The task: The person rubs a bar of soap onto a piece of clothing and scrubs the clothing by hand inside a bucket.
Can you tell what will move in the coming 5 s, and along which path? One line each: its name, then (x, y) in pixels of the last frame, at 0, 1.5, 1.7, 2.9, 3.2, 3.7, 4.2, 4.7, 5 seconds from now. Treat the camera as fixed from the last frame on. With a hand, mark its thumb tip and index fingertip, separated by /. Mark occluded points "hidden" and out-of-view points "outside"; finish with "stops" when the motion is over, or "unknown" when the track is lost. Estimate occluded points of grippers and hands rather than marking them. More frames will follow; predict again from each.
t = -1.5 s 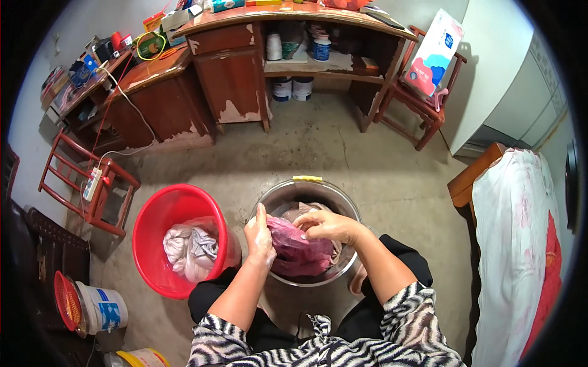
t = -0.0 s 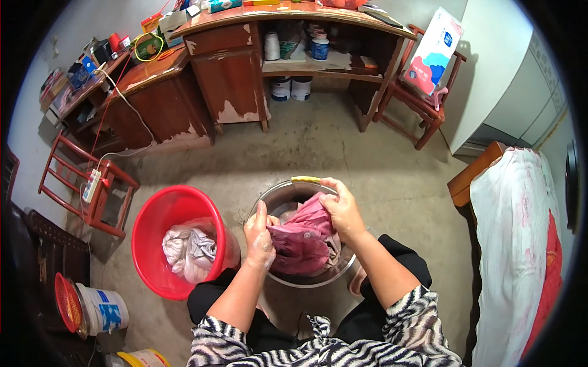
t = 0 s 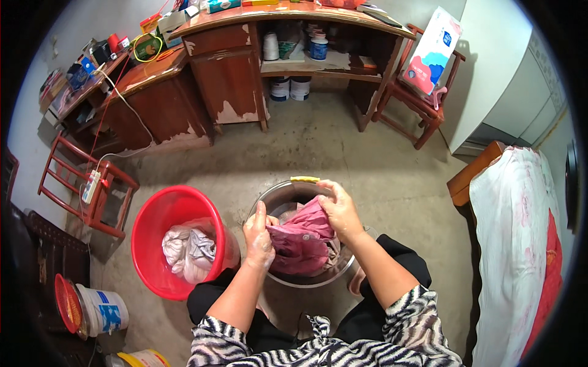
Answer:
pink garment with buttons: (301, 241) (303, 254) (297, 246) (297, 246) (313, 255) (304, 271) (316, 257) (311, 258) (300, 250)
left hand: (255, 203)/(263, 223) (277, 216)/(290, 220) (268, 213)/(284, 216) (259, 212)/(270, 221) (264, 218)/(273, 234) (271, 219)/(279, 233) (265, 213)/(270, 230) (267, 216)/(271, 232) (278, 211)/(284, 225)
right hand: (318, 196)/(316, 184) (288, 216)/(294, 224) (289, 209)/(296, 215) (291, 216)/(296, 220) (263, 255)/(268, 249) (277, 236)/(279, 235) (269, 246)/(275, 245) (266, 244)/(274, 243) (298, 203)/(298, 216)

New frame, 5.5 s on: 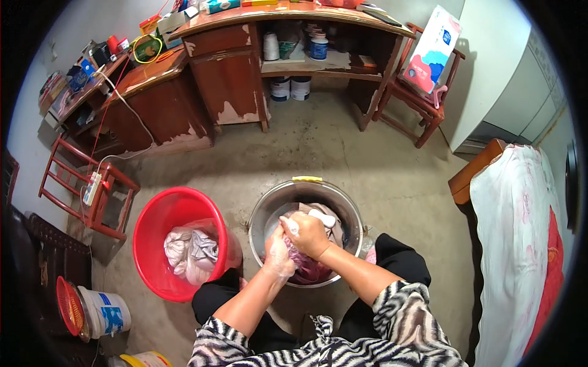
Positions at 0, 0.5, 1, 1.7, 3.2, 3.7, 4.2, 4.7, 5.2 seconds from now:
pink garment with buttons: (303, 262) (301, 251) (303, 269) (306, 249) (302, 243) (304, 265) (300, 246) (300, 241) (306, 236)
left hand: (282, 218)/(292, 223) (283, 215)/(295, 218) (272, 219)/(280, 230) (303, 225)/(304, 229) (284, 217)/(282, 222) (278, 217)/(289, 219) (281, 214)/(286, 222) (286, 218)/(283, 232) (298, 227)/(290, 221)
right hand: (281, 226)/(287, 230) (294, 206)/(296, 220) (270, 238)/(278, 237) (317, 188)/(314, 206) (317, 189)/(312, 207) (283, 224)/(288, 222) (308, 193)/(309, 206) (302, 208)/(306, 218) (320, 189)/(317, 184)

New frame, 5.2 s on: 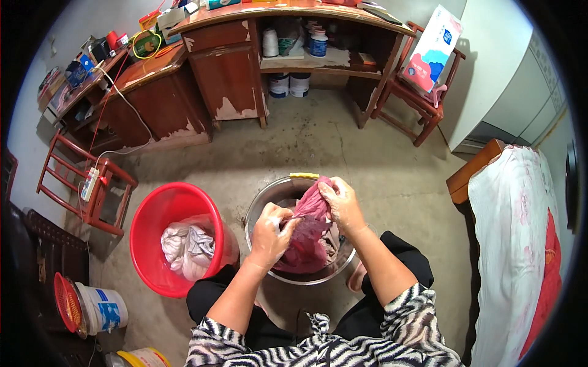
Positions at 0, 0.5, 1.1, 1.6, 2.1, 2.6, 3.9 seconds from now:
pink garment with buttons: (306, 232) (295, 240) (285, 249) (292, 275) (300, 244) (302, 259) (293, 235)
left hand: (299, 223)/(291, 217) (278, 208)/(276, 208) (266, 203)/(278, 213) (269, 211)/(278, 222) (281, 206)/(288, 214) (280, 211)/(290, 219) (265, 207)/(269, 203)
right hand: (322, 186)/(319, 180) (306, 227)/(300, 208) (288, 231)/(279, 218) (269, 238)/(277, 237) (303, 192)/(300, 210) (284, 220)/(287, 218) (306, 216)/(302, 212)

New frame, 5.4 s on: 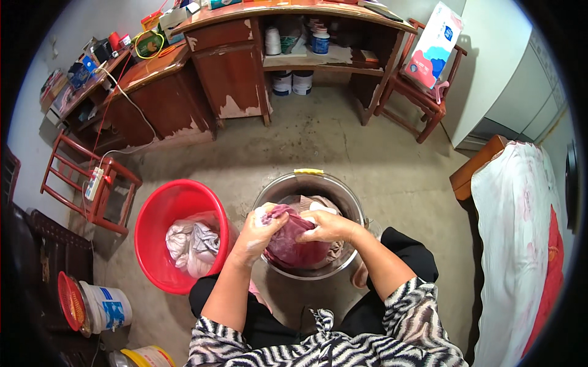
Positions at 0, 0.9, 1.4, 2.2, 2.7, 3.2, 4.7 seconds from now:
pink garment with buttons: (294, 241) (298, 246) (300, 249) (316, 231) (306, 235) (304, 260) (308, 245)
left hand: (286, 215)/(288, 214) (272, 210)/(282, 219) (282, 210)/(297, 211) (309, 236)/(302, 216) (280, 208)/(291, 207) (279, 214)/(288, 216) (281, 206)/(290, 214)
right hand: (299, 242)/(293, 227) (272, 239)/(278, 237) (284, 215)/(292, 210) (316, 213)/(318, 205) (311, 213)/(307, 198) (278, 223)/(285, 224) (301, 209)/(302, 204)

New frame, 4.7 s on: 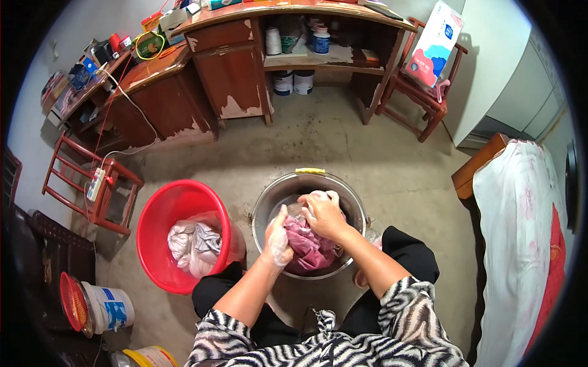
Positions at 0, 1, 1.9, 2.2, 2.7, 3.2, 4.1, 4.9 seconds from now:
pink garment with buttons: (308, 245) (320, 238) (313, 235) (318, 227) (313, 230) (309, 226) (316, 226) (308, 232)
left hand: (281, 206)/(291, 214) (269, 218)/(278, 225) (300, 236)/(292, 216) (304, 252)/(284, 222) (300, 228)/(299, 209) (280, 207)/(280, 197) (284, 211)/(289, 207) (283, 205)/(287, 205)
right hand: (301, 208)/(303, 204) (273, 236)/(281, 229) (318, 218)/(309, 207) (330, 204)/(321, 188) (333, 214)/(315, 195) (332, 205)/(323, 195) (347, 188)/(339, 186) (329, 210)/(324, 198)

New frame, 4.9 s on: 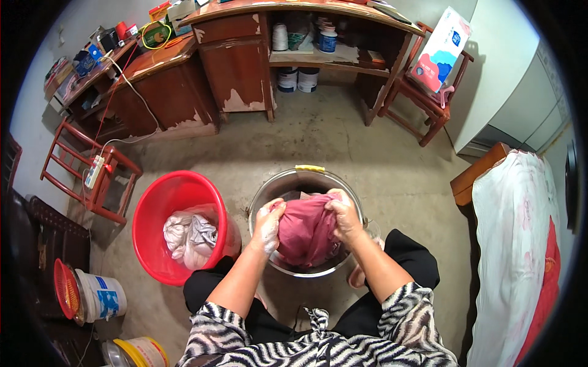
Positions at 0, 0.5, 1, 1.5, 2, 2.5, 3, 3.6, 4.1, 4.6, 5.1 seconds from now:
pink garment with buttons: (305, 229) (310, 251) (303, 240) (318, 226) (303, 242) (296, 235) (304, 252) (298, 236) (310, 230) (305, 223) (297, 227)
left hand: (281, 201)/(286, 201) (286, 211)/(291, 214) (286, 203)/(289, 211) (275, 205)/(284, 212) (282, 204)/(286, 216) (277, 200)/(284, 205) (275, 208)/(284, 211) (260, 189)/(286, 195) (305, 231)/(299, 210) (279, 210)/(278, 205) (275, 195)/(286, 197)
right hand: (327, 208)/(323, 196) (290, 210)/(297, 212) (303, 200)/(303, 209) (278, 225)/(284, 223) (295, 207)/(299, 206) (297, 214)/(298, 210) (282, 221)/(283, 217) (303, 231)/(309, 221) (318, 213)/(319, 208) (326, 203)/(327, 203) (308, 215)/(299, 197)

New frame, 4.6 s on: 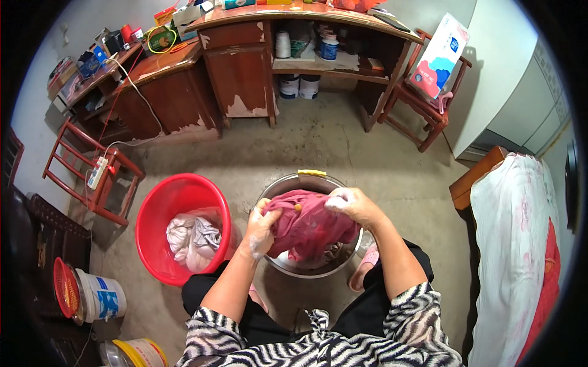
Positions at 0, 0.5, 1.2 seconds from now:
left hand: (283, 212)/(282, 206) (279, 198)/(290, 200) (269, 200)/(272, 202)
right hand: (328, 205)/(330, 205) (311, 217)/(303, 199) (320, 192)/(310, 202)

